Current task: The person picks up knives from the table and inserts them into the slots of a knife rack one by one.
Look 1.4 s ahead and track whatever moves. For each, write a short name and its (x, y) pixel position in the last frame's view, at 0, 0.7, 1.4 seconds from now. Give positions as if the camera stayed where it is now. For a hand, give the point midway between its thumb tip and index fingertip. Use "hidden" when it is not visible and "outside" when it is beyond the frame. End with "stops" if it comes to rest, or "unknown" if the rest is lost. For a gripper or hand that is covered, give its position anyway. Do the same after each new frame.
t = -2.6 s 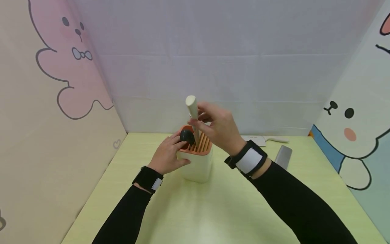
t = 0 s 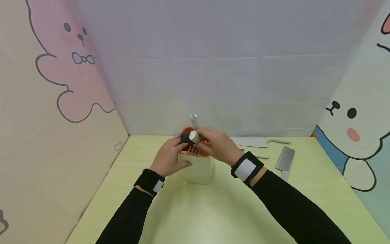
right hand: (194, 142) (195, 144) (213, 138)

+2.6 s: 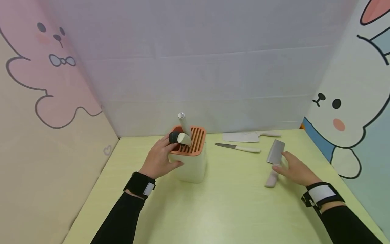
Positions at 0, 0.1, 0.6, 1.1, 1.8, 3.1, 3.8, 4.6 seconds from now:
steel cleaver with pale pink handle: (274, 159) (274, 159) (274, 160) (275, 166) (267, 185) (240, 181) (255, 172) (257, 169)
right hand: (277, 159) (275, 162) (271, 168) (272, 175) (264, 197) (247, 188) (278, 176) (280, 176)

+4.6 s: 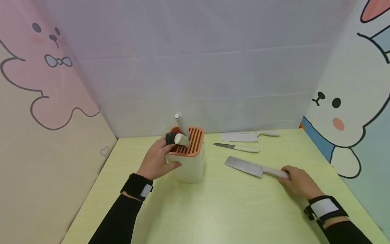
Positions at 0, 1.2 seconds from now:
steel cleaver with pale pink handle: (256, 169) (251, 161)
right hand: (279, 176) (272, 160)

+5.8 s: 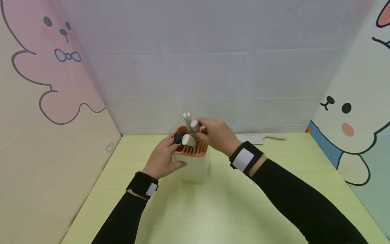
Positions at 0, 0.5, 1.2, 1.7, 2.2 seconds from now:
right hand: (194, 132) (195, 133) (195, 137) (195, 137) (212, 134)

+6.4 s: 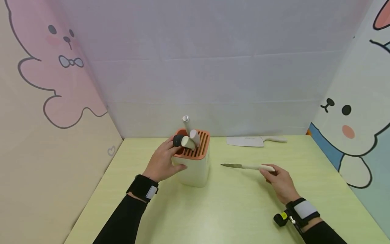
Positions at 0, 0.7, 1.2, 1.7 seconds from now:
small paring knife with cream handle: (245, 167) (249, 165) (249, 161) (258, 137)
right hand: (261, 168) (263, 162) (262, 159) (272, 130)

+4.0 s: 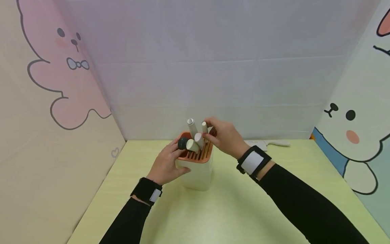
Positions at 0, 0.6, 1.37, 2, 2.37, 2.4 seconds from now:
right hand: (202, 131) (204, 135) (220, 132) (272, 141) (280, 147) (280, 147)

